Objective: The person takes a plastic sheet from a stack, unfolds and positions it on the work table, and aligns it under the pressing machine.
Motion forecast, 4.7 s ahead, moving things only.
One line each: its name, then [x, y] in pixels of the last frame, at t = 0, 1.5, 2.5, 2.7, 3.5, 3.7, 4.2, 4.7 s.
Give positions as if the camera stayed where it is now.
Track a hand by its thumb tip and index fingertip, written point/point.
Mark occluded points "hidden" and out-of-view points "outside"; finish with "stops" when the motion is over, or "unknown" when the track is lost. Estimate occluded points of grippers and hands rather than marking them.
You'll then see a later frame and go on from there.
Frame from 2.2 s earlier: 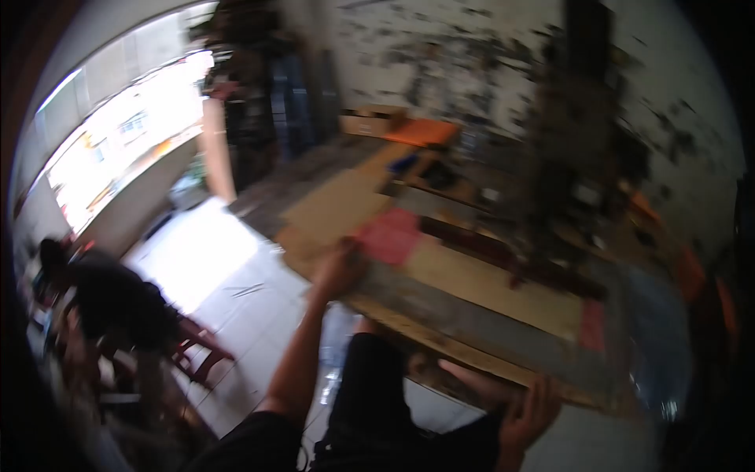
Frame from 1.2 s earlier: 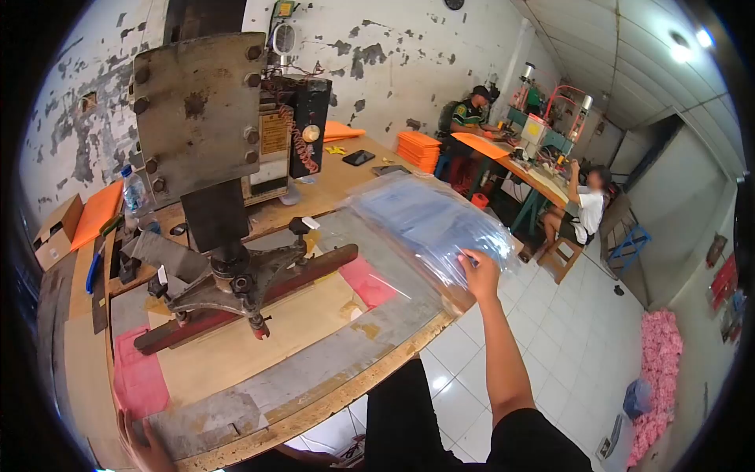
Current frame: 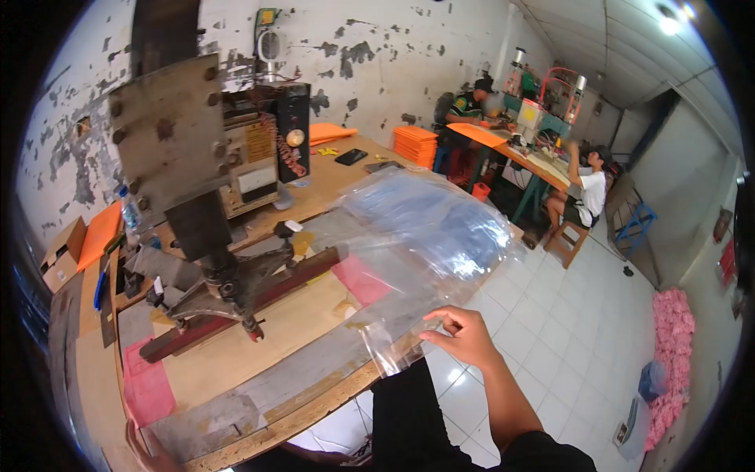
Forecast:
clear plastic sheet: [395, 301] [398, 334] [420, 381] [421, 373] [359, 405] [348, 381] [338, 374] [360, 439]
left hand: [144, 432]/[128, 425] [411, 387]/[381, 351] [367, 420]/[375, 420] [305, 443]/[313, 449] [299, 440]/[290, 442] [241, 399]/[234, 400] [234, 414]/[224, 397] [226, 447]/[218, 463]
right hand: [424, 334]/[428, 321] [441, 360]/[434, 341] [496, 338]/[505, 321] [515, 323]/[522, 310] [438, 355]/[434, 345] [445, 309]/[441, 305] [462, 307]/[469, 316] [475, 325]/[480, 334]

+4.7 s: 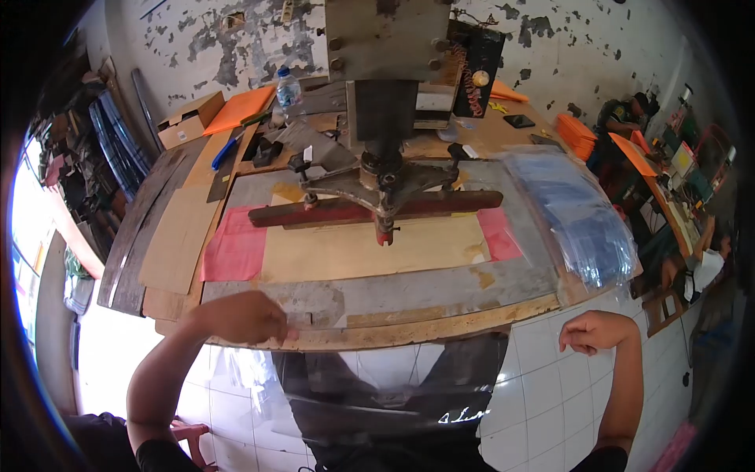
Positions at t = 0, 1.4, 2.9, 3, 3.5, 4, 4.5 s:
clear plastic sheet: [413, 383] [413, 406] [424, 390] [422, 393] [428, 393] [425, 392] [427, 386]
left hand: [293, 331]/[271, 343] [372, 363]/[396, 376] [424, 377]/[442, 364] [419, 373]/[435, 361] [444, 379]/[446, 361] [441, 377]/[444, 357] [444, 367]/[444, 358]
right hand: [579, 328]/[578, 339] [465, 387]/[461, 382] [435, 390]/[449, 342] [451, 384]/[451, 350] [449, 373]/[455, 350] [453, 366]/[462, 352] [458, 360]/[461, 349]

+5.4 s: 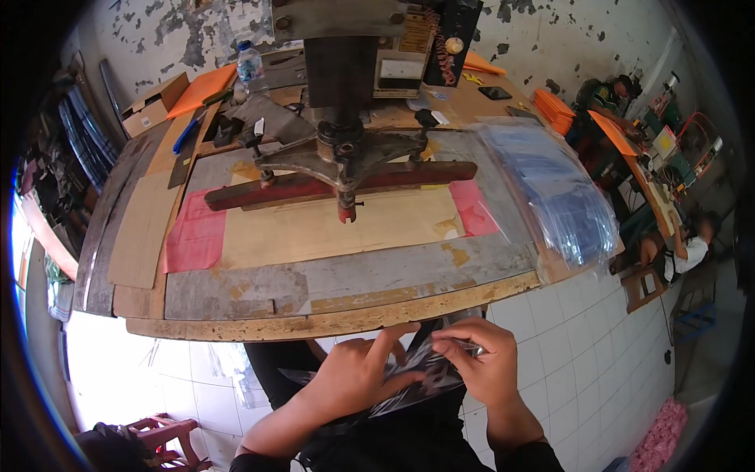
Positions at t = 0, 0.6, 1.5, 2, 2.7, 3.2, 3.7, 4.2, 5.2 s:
clear plastic sheet: [401, 380] [410, 380] [370, 310] [371, 305] [370, 295] [361, 279] [363, 271] stops
left hand: [418, 366]/[413, 330] [382, 368]/[379, 360] [286, 286]/[281, 260] [284, 282]/[282, 262] [272, 269]/[267, 257] [274, 245]/[281, 233] [298, 272]/[288, 232] [291, 264]/[294, 232] [297, 261]/[301, 232]
right hand: [435, 346]/[437, 333] [455, 328]/[453, 321] [451, 243]/[453, 247] [455, 245]/[454, 246] [453, 232]/[454, 235] [421, 208]/[423, 206] [430, 222]/[421, 210] stops

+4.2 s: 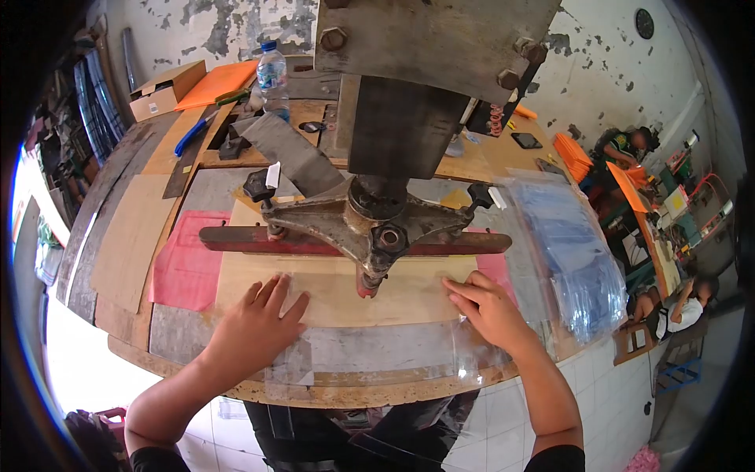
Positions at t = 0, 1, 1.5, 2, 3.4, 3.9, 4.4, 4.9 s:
left hand: [295, 328]/[302, 295] [302, 325]/[309, 293] [303, 325]/[306, 295] [302, 321]/[304, 289] [303, 313]/[300, 278] [295, 318]/[298, 278] [292, 321]/[292, 279] [290, 321]/[283, 280]
right hand: [454, 300]/[445, 282] [454, 302]/[447, 282] [455, 305]/[447, 286] [455, 293]/[445, 275] [451, 281]/[445, 264] stops

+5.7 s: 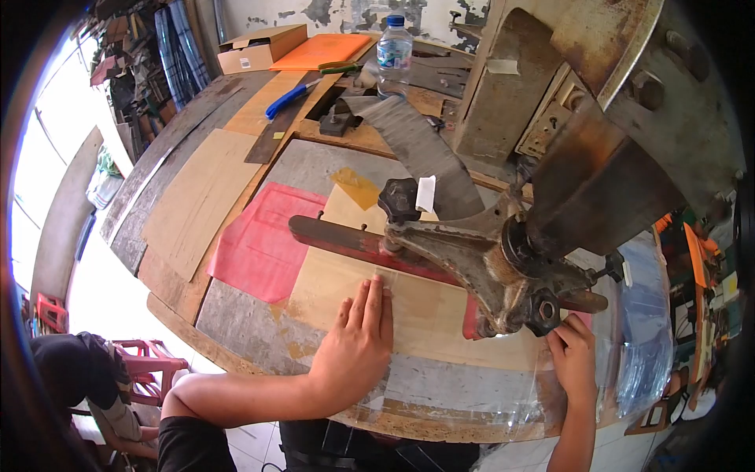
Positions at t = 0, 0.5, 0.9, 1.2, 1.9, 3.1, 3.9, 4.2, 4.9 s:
right hand: [546, 331]/[546, 311] [546, 332]/[547, 311] [548, 333]/[548, 313] [547, 336]/[546, 317] [549, 335]/[549, 317] [601, 394]/[604, 381] stops

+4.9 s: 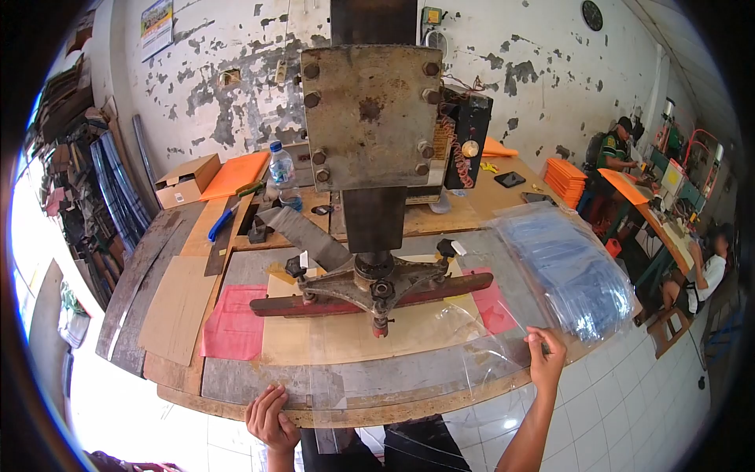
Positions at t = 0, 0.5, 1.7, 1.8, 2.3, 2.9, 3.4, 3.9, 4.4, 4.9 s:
clear plastic sheet: [407, 373] hidden hidden [405, 372] [404, 373] [397, 371] [391, 379] [392, 387] [367, 379] [370, 380]
left hand: [281, 410]/[285, 398] [281, 410]/[285, 398] [281, 410]/[285, 398] [281, 410]/[285, 398] [281, 410]/[284, 398] [279, 412]/[280, 402] [280, 409]/[278, 399] [322, 393]/[304, 366] [290, 373]/[289, 367] [289, 374]/[286, 366]

